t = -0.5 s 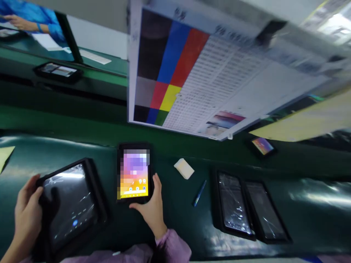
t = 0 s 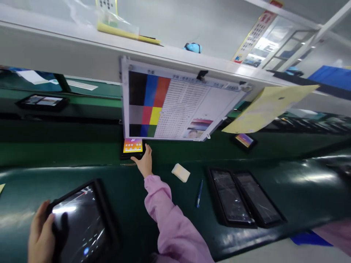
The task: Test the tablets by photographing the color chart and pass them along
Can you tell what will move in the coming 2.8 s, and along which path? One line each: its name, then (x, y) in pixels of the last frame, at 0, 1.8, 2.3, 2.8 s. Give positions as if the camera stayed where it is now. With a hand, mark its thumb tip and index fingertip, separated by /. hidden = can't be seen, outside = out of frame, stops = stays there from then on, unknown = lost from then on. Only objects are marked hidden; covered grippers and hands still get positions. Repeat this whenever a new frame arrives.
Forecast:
black tablet: (78, 224) (141, 177) (142, 178) (152, 185)
left hand: (58, 208)/(53, 200) (141, 214)/(121, 169) (147, 211)/(127, 177) (152, 214)/(128, 177)
right hand: (132, 157)/(145, 144) (184, 187)/(173, 166) unknown

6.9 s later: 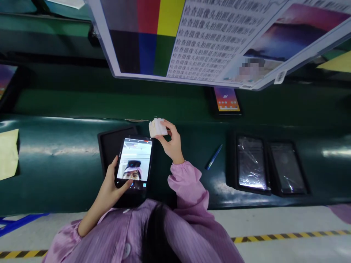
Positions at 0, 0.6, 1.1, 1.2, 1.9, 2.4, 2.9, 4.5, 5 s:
black tablet: (135, 163) (135, 162) (135, 163) (135, 163) (136, 165) (133, 170) (107, 167) (164, 83) (164, 83)
black tablet: outside outside outside outside outside outside outside (19, 75) (13, 69)
small white pad: (157, 128) (151, 129) (150, 130) (150, 130) (151, 131) (177, 128) (177, 125) (189, 125) (188, 124)
left hand: (130, 176)/(116, 156) (132, 180)/(116, 155) (132, 180)/(116, 155) (132, 181)/(116, 155) (131, 184)/(115, 155) (115, 167)/(117, 157) (106, 176)/(102, 160) (46, 99)/(35, 96) (47, 88)/(37, 82)
right hand: (155, 134)/(159, 123) (146, 138)/(151, 128) (145, 138)/(149, 129) (145, 138)/(149, 129) (147, 139)/(151, 129) (178, 126)/(182, 120) (178, 123)/(183, 117) (189, 121)/(193, 117) unknown

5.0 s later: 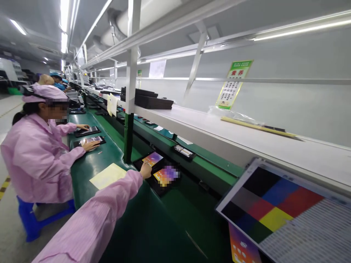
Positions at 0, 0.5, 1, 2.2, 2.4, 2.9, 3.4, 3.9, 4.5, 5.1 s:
black tablet: (166, 175) (173, 183) (176, 229) outside outside outside outside outside outside outside
black tablet: (153, 159) (155, 167) (150, 199) outside (141, 262) (141, 262) (141, 262) (141, 262) (134, 258) (136, 253)
left hand: (155, 172)/(154, 167) (158, 182)/(157, 177) (150, 238)/(151, 231) outside/(153, 254) outside outside outside outside (148, 210)/(151, 206) (148, 212)/(153, 207)

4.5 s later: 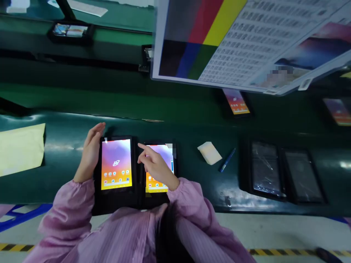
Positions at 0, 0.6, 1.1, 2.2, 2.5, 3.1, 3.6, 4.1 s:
black tablet: (116, 164) (113, 163) (112, 163) (109, 161) stops
right hand: (143, 157)/(138, 144) (128, 153)/(130, 139) (130, 159)/(132, 143) (126, 158)/(130, 143) (130, 156)/(131, 142) stops

